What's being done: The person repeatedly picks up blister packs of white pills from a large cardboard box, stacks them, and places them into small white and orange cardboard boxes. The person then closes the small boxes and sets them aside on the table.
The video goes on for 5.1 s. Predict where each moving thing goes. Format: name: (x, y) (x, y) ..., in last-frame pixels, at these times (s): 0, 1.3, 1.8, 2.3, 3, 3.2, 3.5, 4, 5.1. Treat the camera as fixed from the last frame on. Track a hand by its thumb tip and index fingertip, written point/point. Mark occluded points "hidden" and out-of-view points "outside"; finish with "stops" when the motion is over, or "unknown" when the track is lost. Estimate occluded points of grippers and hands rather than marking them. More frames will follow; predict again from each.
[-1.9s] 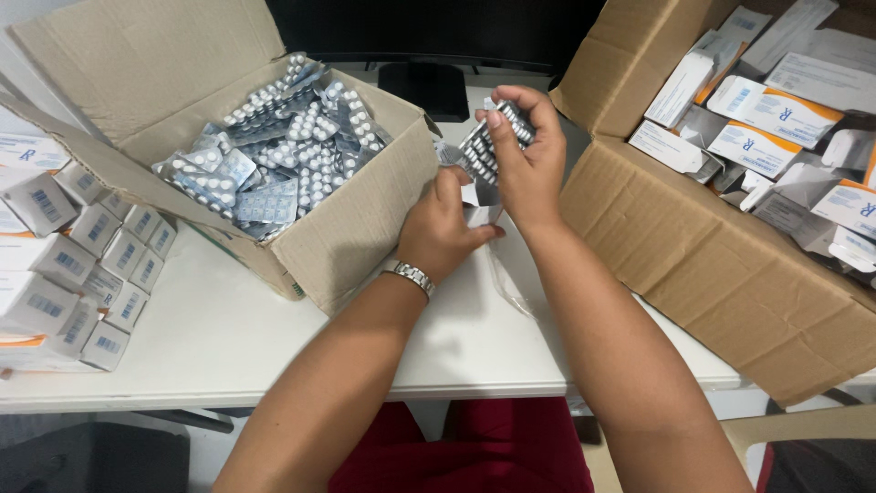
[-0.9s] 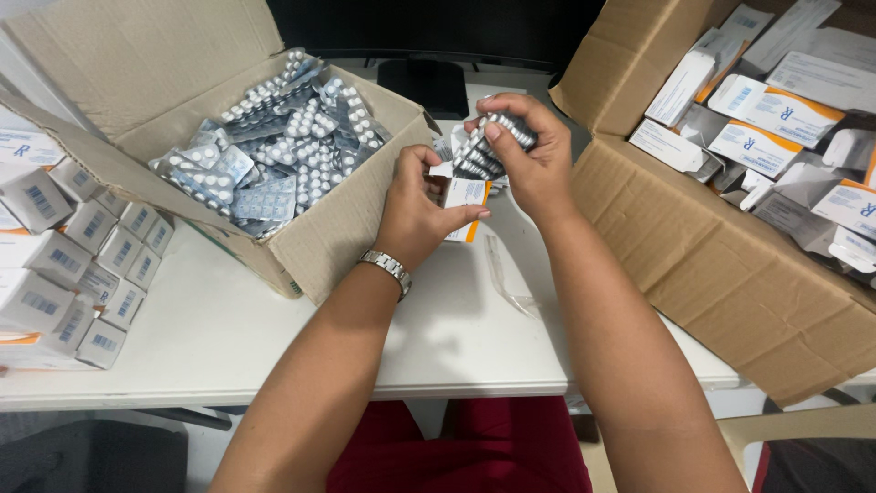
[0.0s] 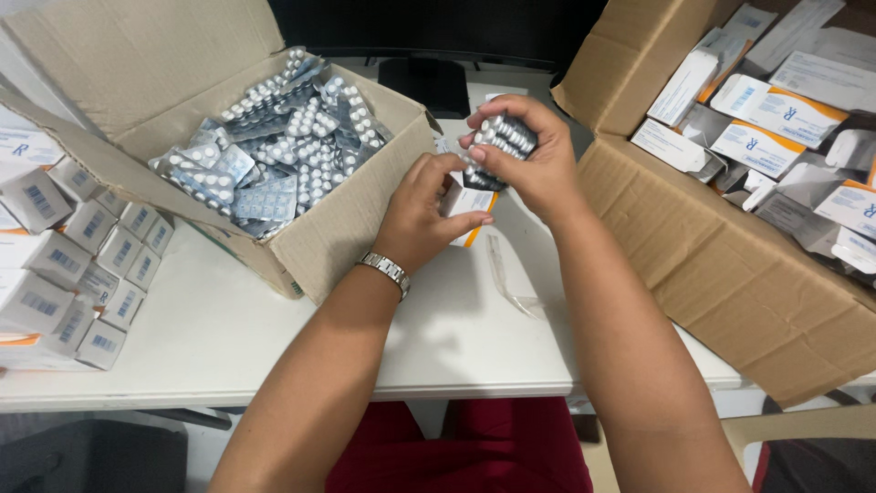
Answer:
small white and orange medicine box: (468, 214) (455, 197) (448, 186) (452, 216) (457, 218) (458, 217) (459, 215) (460, 220) (458, 225)
neat stack of pill blister packs: (495, 149) (457, 168) (447, 175) (452, 196) (456, 202) stops
folded paper leaflet: hidden hidden hidden hidden hidden (493, 168) (505, 158) (459, 171) (448, 179)
left hand: (491, 221)/(463, 167) (474, 206)/(421, 151) (470, 201)/(434, 143) (459, 215)/(432, 192) (459, 229)/(453, 177) (460, 229)/(454, 167) (462, 228)/(452, 162) (466, 232)/(451, 154) (463, 232)/(447, 152)
right hand: (477, 151)/(486, 114) (477, 146)/(439, 130) (457, 166)/(464, 144) (479, 182)/(471, 174) (495, 194)/(480, 139) (503, 193)/(492, 173) (527, 136)/(511, 121) (492, 162)/(456, 148) (466, 186)/(436, 161)

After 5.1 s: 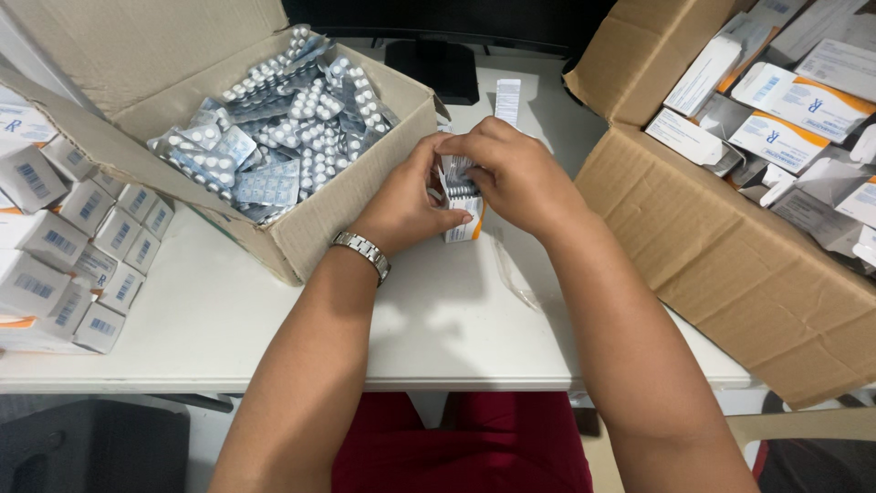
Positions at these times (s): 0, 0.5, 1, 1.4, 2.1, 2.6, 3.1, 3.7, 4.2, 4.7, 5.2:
left hand: (469, 221)/(455, 138) (472, 221)/(455, 137) (471, 220)/(460, 140) (474, 224)/(459, 138) (473, 217)/(449, 130) (471, 212)/(438, 149) (473, 213)/(449, 181) (469, 212)/(462, 184) (466, 202)/(446, 162) (466, 205)/(453, 166) (467, 199)/(461, 167)
right hand: (474, 173)/(444, 146) (477, 164)/(464, 133) (482, 178)/(461, 145) (481, 182)/(465, 142) (479, 169)/(472, 158) (498, 170)/(473, 160) (505, 170)/(481, 167) (477, 174)/(476, 131) (476, 174)/(467, 156) (477, 187)/(472, 179) (482, 190)/(475, 176)

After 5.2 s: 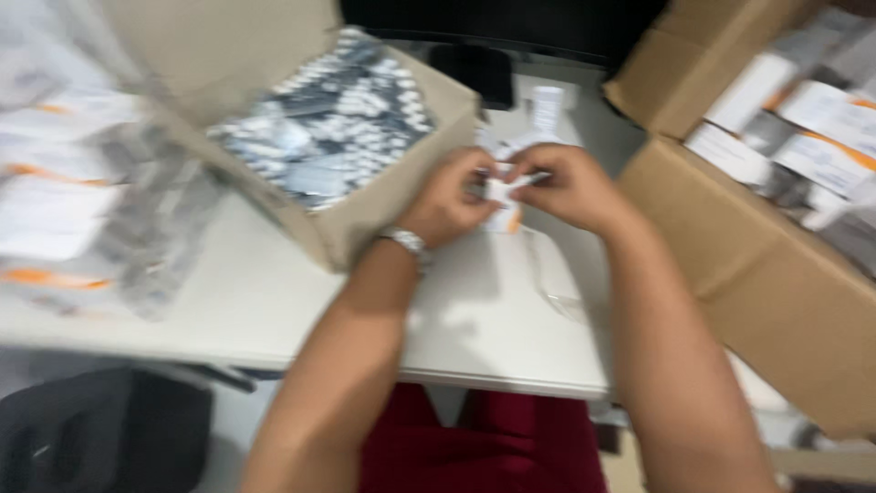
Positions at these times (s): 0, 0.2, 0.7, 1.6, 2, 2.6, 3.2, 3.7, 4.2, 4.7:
small white and orange medicine box: (502, 204) (511, 188) (64, 157) (83, 77) stops
loose bunch of pill blister packs: hidden hidden hidden hidden hidden (363, 97) (363, 91) (346, 40) (354, 10) (510, 152)
left hand: (502, 204)/(498, 172) (514, 184)/(515, 149) (132, 246)/(63, 230) (19, 12)/(80, 5) (425, 45)/(432, 41) (409, 151)/(329, 84) (388, 128)/(354, 66) (350, 27)/outside (361, 2)/outside (512, 151)/(503, 133)
right hand: (517, 196)/(511, 181) (530, 168)/(527, 157) (505, 153)/(501, 146) (484, 174)/(481, 164) (478, 180)/(473, 172) (486, 182)/(480, 173) (488, 183)/(482, 175) (501, 177)/(495, 164) (501, 177)/(496, 168) (539, 146)/(546, 94)

